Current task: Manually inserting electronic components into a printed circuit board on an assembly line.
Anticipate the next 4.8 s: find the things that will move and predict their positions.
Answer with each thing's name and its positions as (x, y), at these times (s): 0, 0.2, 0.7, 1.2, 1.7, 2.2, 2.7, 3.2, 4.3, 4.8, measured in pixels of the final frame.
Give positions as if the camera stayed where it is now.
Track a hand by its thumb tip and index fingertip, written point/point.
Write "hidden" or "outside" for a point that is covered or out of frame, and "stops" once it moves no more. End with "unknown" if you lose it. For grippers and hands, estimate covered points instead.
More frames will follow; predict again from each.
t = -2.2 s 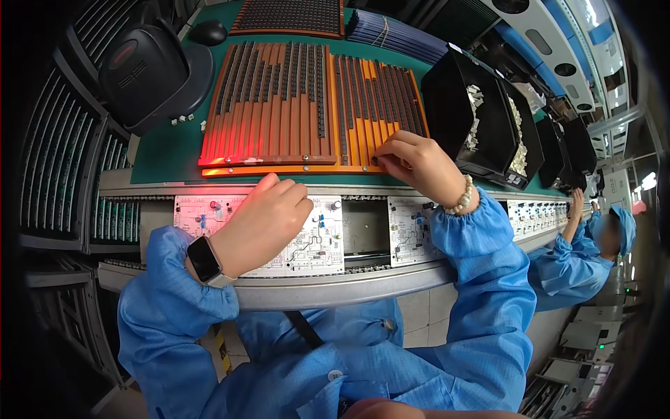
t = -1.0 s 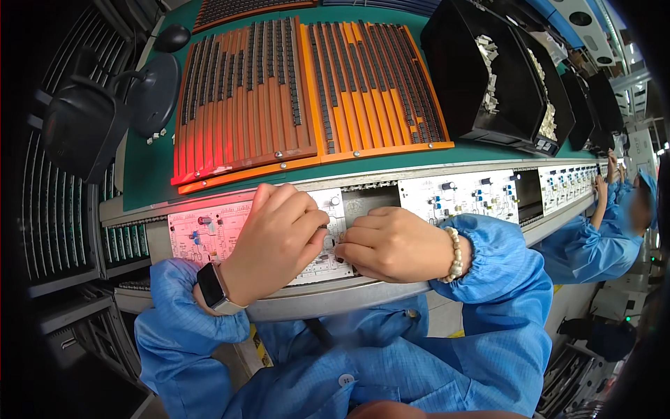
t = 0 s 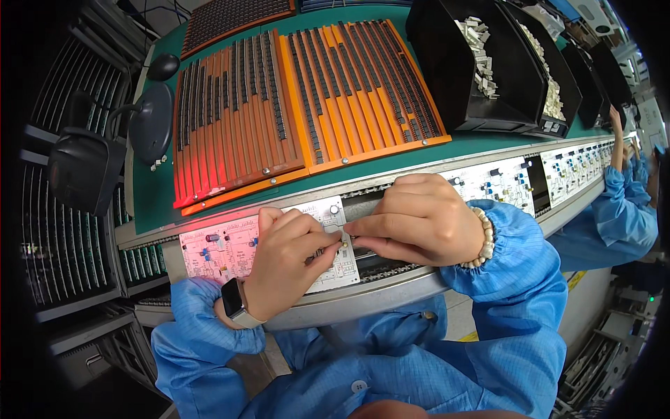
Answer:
small black transistor: (353, 239) (352, 240) (351, 243) (355, 240) hidden hidden hidden hidden hidden (326, 248)
left hand: (333, 251)/(329, 247) (332, 251)/(330, 246) (328, 263)/(332, 252) (337, 256)/(338, 245) (326, 255)/(326, 250) (328, 253)/(332, 239) (325, 252)/(332, 237) (323, 269)/(333, 241) (177, 154)/(182, 133) (180, 164)/(186, 142)
right hand: (364, 243)/(356, 227) (363, 243)/(355, 227) (364, 244)/(356, 229) (368, 242)/(358, 225) (360, 245)/(350, 225) (375, 234)/(367, 220) (373, 246)/(353, 235) (375, 241)/(360, 228) (375, 221)/(357, 219) (337, 253)/(326, 241)

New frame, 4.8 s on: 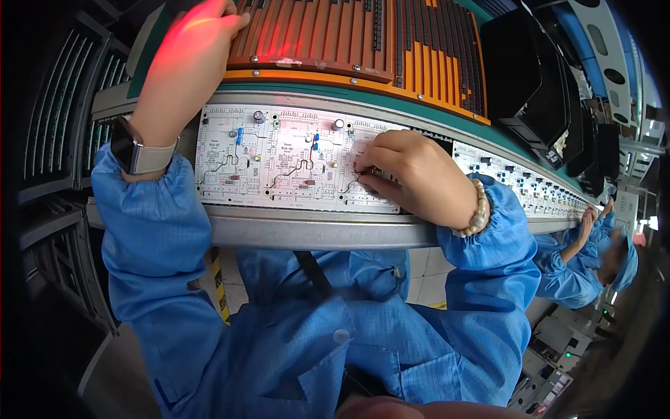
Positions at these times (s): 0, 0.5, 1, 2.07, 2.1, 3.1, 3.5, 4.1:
small black transistor: (359, 173) (353, 188) (351, 194) (358, 194) (358, 194) hidden hidden (363, 186)
left hand: (226, 29)/(246, 9) (226, 29)/(228, 17) (268, 56)/(274, 40) (321, 165)/(329, 152) (321, 165)/(330, 151) (164, 42)/(162, 38) (224, 25)/(226, 16) (205, 22)/(202, 19)
right hand: (368, 181)/(363, 165) (369, 192)/(363, 177) (361, 201)/(362, 190) (368, 200)/(369, 188) (368, 201)/(369, 188) (384, 213)/(373, 195) (392, 213)/(368, 184) (529, 79)/(533, 67)

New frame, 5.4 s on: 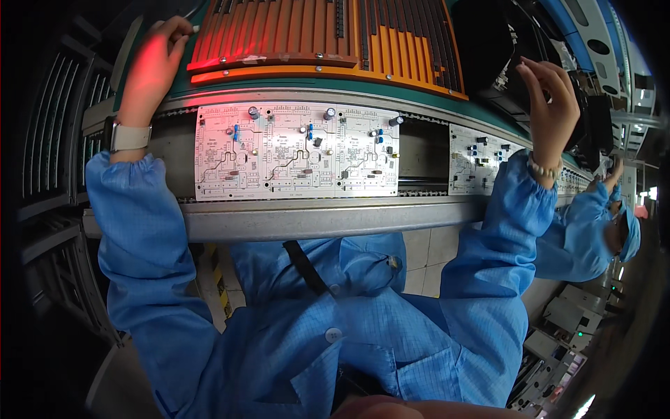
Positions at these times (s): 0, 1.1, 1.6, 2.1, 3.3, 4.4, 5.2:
white plastic connector: (520, 63) hidden (358, 183) stops
small white connector: hidden (167, 30) (198, 36) (334, 142) (316, 121) hidden hidden
left hand: (184, 37)/(185, 29) (154, 39)/(161, 24) (191, 40)/(194, 32) (327, 147)/(327, 140) (302, 125)/(307, 116) (306, 149)/(313, 137) (310, 152)/(313, 142)
right hand: (523, 69)/(523, 58) (393, 161)/(384, 135) (481, 61)/(484, 59) (478, 62)/(483, 62) (446, 69)/(441, 70) (435, 68)/(428, 69) (428, 61)/(430, 59)

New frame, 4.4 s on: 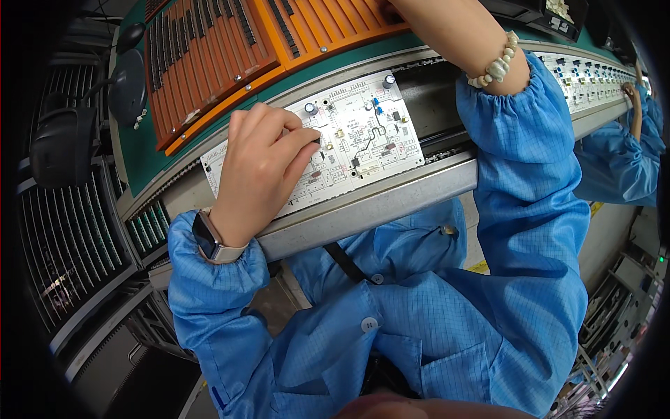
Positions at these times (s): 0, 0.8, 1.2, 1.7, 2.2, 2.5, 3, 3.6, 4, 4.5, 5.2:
black IC chip: (317, 141) (323, 142) (341, 136) (365, 128) (390, 121) stops
small black transistor: hidden hidden hidden hidden (373, 106) (364, 109) (327, 185) (320, 182) (322, 178) stops
left hand: (311, 151)/(310, 137) (316, 151)/(313, 141) (315, 152)/(315, 140) (327, 167)/(330, 142) (164, 110)/(162, 102) (146, 114)/(145, 109) (162, 99)/(158, 95) (153, 102)/(148, 104) (149, 103)/(144, 104) (155, 112)/(152, 110) (158, 113)/(151, 111)
right hand: (403, 5)/(399, 9) (386, 1)/outside (376, 27)/(379, 18) (369, 117)/(361, 108) (390, 108)/(375, 96) (384, 106)/(371, 95) (348, 182)/(336, 174) (345, 177)/(329, 169) (341, 172)/(333, 164) (345, 173)/(337, 165) (351, 173)/(337, 165)

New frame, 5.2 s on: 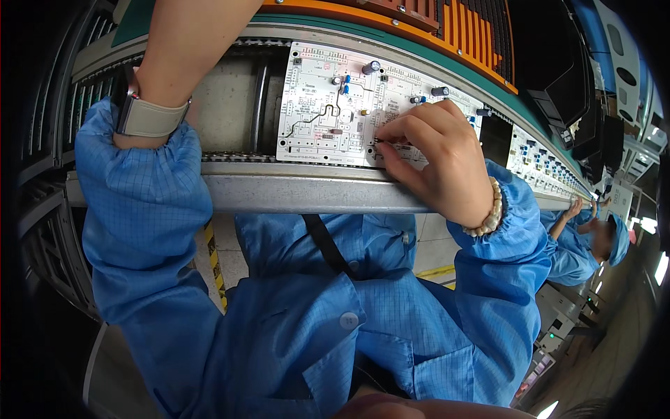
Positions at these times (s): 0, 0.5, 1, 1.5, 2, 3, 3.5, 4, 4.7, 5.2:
small black transistor: (378, 140) (382, 142) (410, 146) (439, 150) stops
white plastic connector: hidden hidden hidden hidden hidden hidden hidden hidden (463, 137) (408, 157)
left hand: outside outside outside (392, 112)/(396, 105) (371, 107)/(378, 99) (380, 88)/(388, 76) (376, 113)/(385, 103) (386, 117)/(396, 102) outside outside
right hand: (388, 150)/(386, 136) (391, 151)/(391, 138) (398, 165)/(389, 148) (565, 65)/(565, 63) (533, 70)/(532, 64) (522, 61)/(524, 57) (527, 61)/(529, 58) (597, 78)/(594, 68) (467, 145)/(459, 128) (414, 160)/(418, 152)

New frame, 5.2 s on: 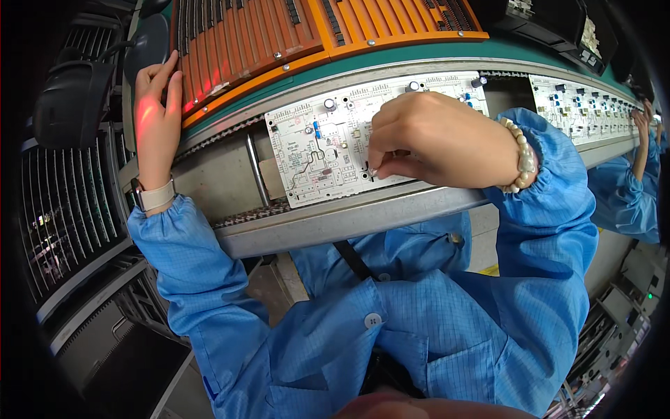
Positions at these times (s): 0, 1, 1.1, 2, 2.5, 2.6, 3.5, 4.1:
white plastic connector: (375, 172) (393, 167) stops
small black optocoupler chip: hidden hidden hidden (333, 134) (342, 139) (344, 137) (346, 138) hidden
left hand: (175, 73)/(176, 49) (172, 82)/(171, 73) (171, 79)/(170, 70) (324, 142)/(324, 129) (333, 150)/(337, 134) (336, 148)/(338, 133) (337, 145)/(337, 134) (340, 143)/(341, 135)
right hand: (385, 171)/(383, 163) (458, 21)/(450, 13) (463, 19)/(453, 14) (454, 16)/(454, 16) (410, 49)/(425, 52) (414, 49)/(425, 52) (406, 53)/(416, 54) (398, 52)/(409, 52)

